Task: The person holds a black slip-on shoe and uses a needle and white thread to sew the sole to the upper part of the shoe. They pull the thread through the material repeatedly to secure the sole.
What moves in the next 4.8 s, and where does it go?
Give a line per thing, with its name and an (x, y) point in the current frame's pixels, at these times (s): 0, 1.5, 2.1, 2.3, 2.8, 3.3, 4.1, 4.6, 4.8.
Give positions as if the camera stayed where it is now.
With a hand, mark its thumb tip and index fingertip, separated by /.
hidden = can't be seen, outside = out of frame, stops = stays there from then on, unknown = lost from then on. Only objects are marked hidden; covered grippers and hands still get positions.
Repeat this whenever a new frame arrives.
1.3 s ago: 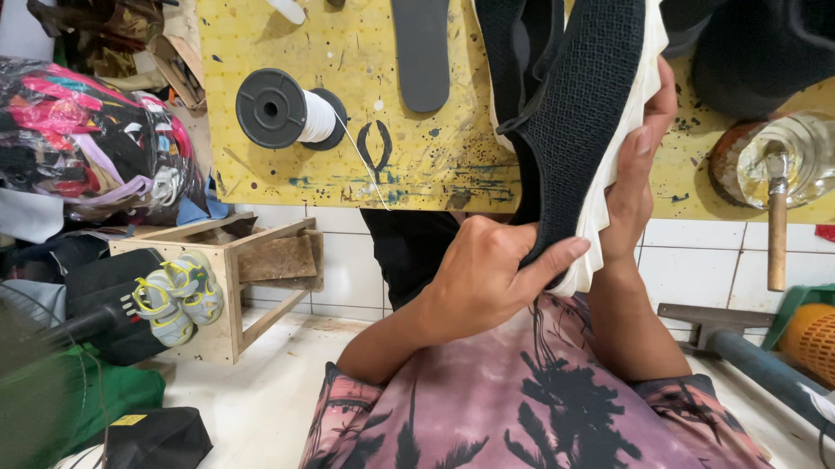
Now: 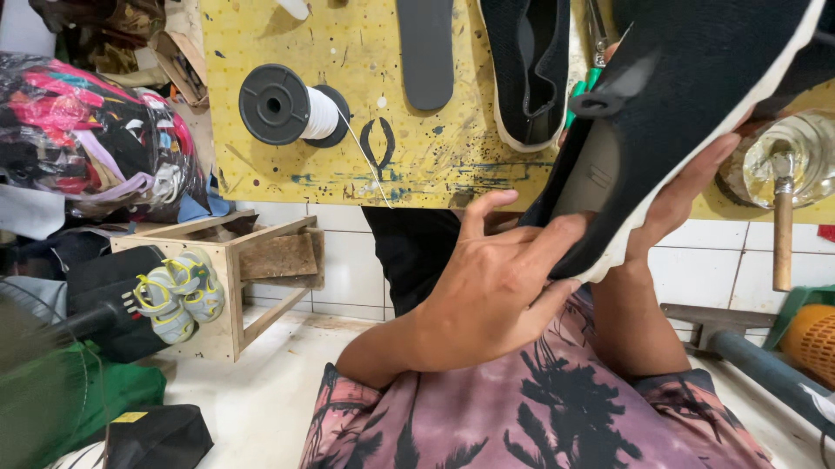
black slip-on shoe with white sole: (659, 124) (476, 178) (483, 184) (496, 200) (507, 252) (513, 270) (488, 193) stops
wooden-handled sewing awl: hidden (634, 117) (685, 121) (694, 125) (693, 180) (690, 174) (561, 274) (556, 266) hidden
left hand: (568, 278)/(582, 236) (496, 256)/(489, 231) (501, 257)/(496, 229) (520, 277)/(512, 256) (518, 326)/(512, 309) (514, 314)/(510, 297) (501, 240)/(495, 225) (507, 246)/(489, 246) (505, 245)/(492, 240)
right hand: (668, 162)/(728, 147) (642, 133)/(652, 114) (693, 141)/(691, 108) (693, 143)/(699, 112) (679, 182)/(711, 165) (672, 173)/(663, 162) (535, 254)/(520, 236) (533, 246)/(515, 232) (527, 244)/(511, 232)

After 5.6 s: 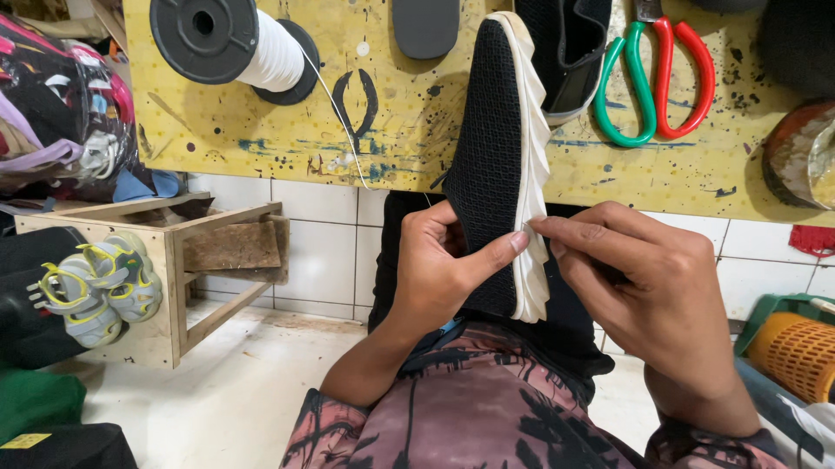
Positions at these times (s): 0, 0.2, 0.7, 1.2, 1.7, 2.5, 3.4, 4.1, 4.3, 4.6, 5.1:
black slip-on shoe with white sole: (500, 167) (501, 166) (505, 166) (507, 165) (518, 165) (540, 166) (506, 112) stops
wooden-handled sewing awl: hidden hidden hidden hidden (598, 254) (624, 234) (592, 131) (600, 136) stops
black spool of white thread: (241, 44) (241, 44) (241, 44) (241, 44) (241, 44) (241, 44) (241, 44) (305, 309) (179, 301) (124, 299) (119, 336)
strand of white thread: (363, 180) (363, 180) (363, 180) (363, 180) (363, 180) (363, 180) (363, 180) (432, 319) (411, 309) (486, 354) (505, 360)
left hand: (526, 237)/(491, 250) (525, 236)/(496, 247) (524, 237)/(507, 241) (525, 237)/(501, 246) (532, 236)/(516, 240) (539, 277)/(538, 228) (274, 76)/(118, 66) (151, 339)/(263, 231) (72, 339)/(129, 243) (23, 333)/(78, 267) (29, 408)/(68, 317)
right hand: (561, 241)/(533, 226) (559, 241)/(534, 226) (558, 243)/(532, 228) (561, 245)/(534, 229) (557, 235)/(541, 230) (586, 230)/(586, 224) (589, 165)/(593, 126) (433, 362)/(418, 324) (525, 369)/(511, 371) (722, 455)/(700, 462) (689, 411)/(638, 395)

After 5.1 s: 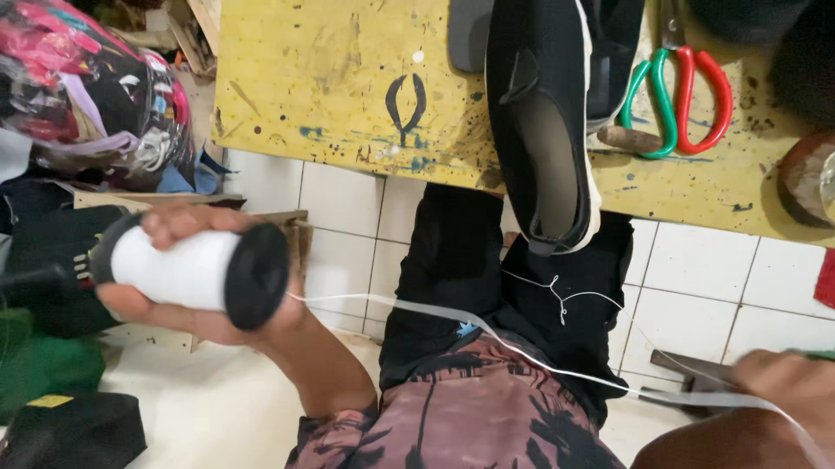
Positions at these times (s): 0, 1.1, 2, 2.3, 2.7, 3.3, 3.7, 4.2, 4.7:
black spool of white thread: (189, 267) (320, 261) (265, 292) (451, 381) (303, 290) (241, 67) (296, 15) stops
strand of white thread: (522, 352) (570, 365) (583, 351) (588, 346) (516, 348) (611, 232) (589, 260) (538, 371) (471, 325)
left hand: (117, 308)/(158, 238) (260, 270)/(286, 222) (183, 313)/(245, 255) (398, 413)/(460, 350) (222, 258)/(295, 254) (262, 36)/(182, 14) (337, 20)/outside (480, 369)/(468, 361) (95, 242)/(83, 241)
right hand: (703, 401)/(651, 390) outside/(812, 468) unknown

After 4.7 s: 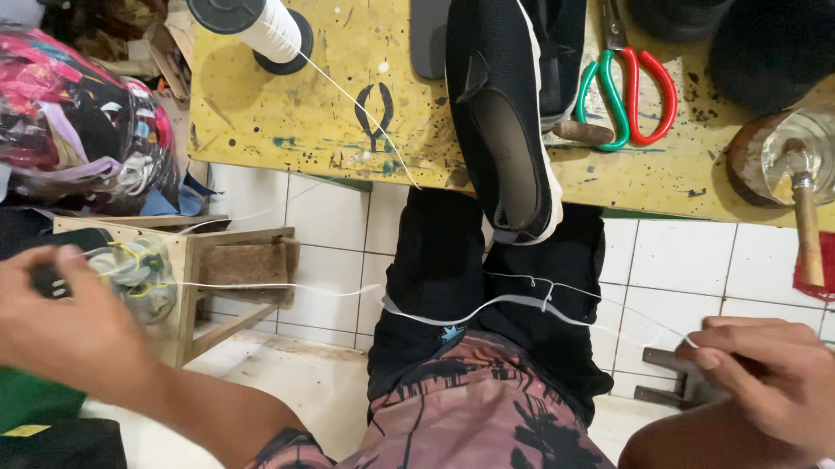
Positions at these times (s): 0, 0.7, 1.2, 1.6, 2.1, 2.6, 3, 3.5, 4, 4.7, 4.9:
black slip-on shoe with white sole: (501, 107) (501, 107) (501, 107) (501, 107) (501, 107) (506, 116) (494, 163) (510, 264) (509, 271) stops
wooden-handled sewing awl: (582, 133) (582, 133) (582, 133) (582, 133) (582, 133) (576, 129) (551, 194) hidden hidden hidden hidden
strand of white thread: (450, 319) (442, 266) (483, 267) (512, 272) (518, 266) (535, 182) (501, 268) (474, 235) (473, 251) (474, 243) (477, 231)
left hand: (69, 256)/(55, 255) (263, 216)/(261, 225) (375, 238)/(381, 244) (523, 306)/(524, 296) (498, 266)/(492, 281) (501, 157)/(503, 156) (479, 216)/(487, 208) (492, 302)/(505, 293) (503, 314)/(505, 312) (503, 300)/(511, 294) (508, 299)/(513, 293)
right hand: (697, 349)/(683, 352) (631, 323)/(633, 334) (590, 297)/(593, 312) (535, 296)/(541, 311) (538, 282)/(537, 273) (563, 145)/(560, 130) (537, 207)/(533, 199) (535, 307)/(538, 315) (533, 314)/(539, 329) (531, 305)/(537, 316) (529, 306)/(532, 318)

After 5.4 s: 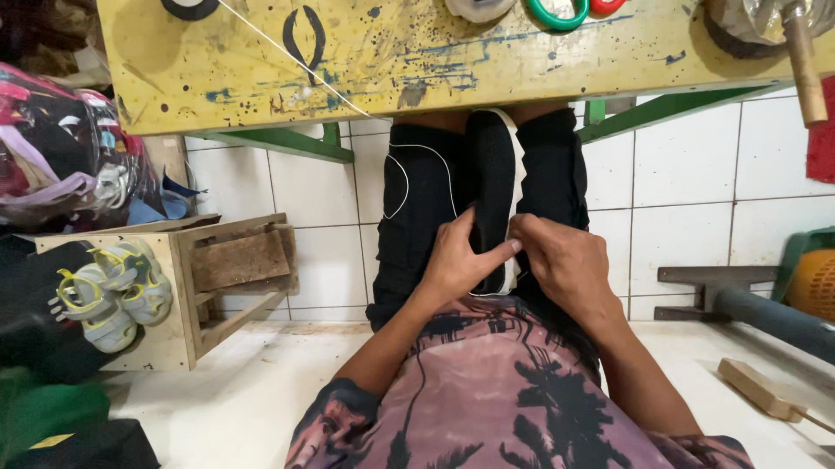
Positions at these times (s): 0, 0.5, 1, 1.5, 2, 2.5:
black slip-on shoe with white sole: (496, 198) (495, 192) (489, 178) (476, 189) (479, 218) (497, 203)
wooden-handled sewing awl: hidden (759, 186) (716, 116) (688, 139) (688, 168) hidden
strand of white thread: (447, 176) (567, 213) (563, 193) (561, 198) (555, 218) (537, 225)
left hand: (521, 242)/(499, 222) (512, 232)/(499, 224) (511, 227)/(494, 229) (499, 224)/(482, 226) (499, 251)/(476, 260) (509, 243)/(497, 236)
right hand: (522, 231)/(518, 238) (750, 177)/(745, 190) (711, 106)/(702, 114) (682, 139)/(669, 136) (679, 161)/(670, 167) (549, 247)/(542, 213)

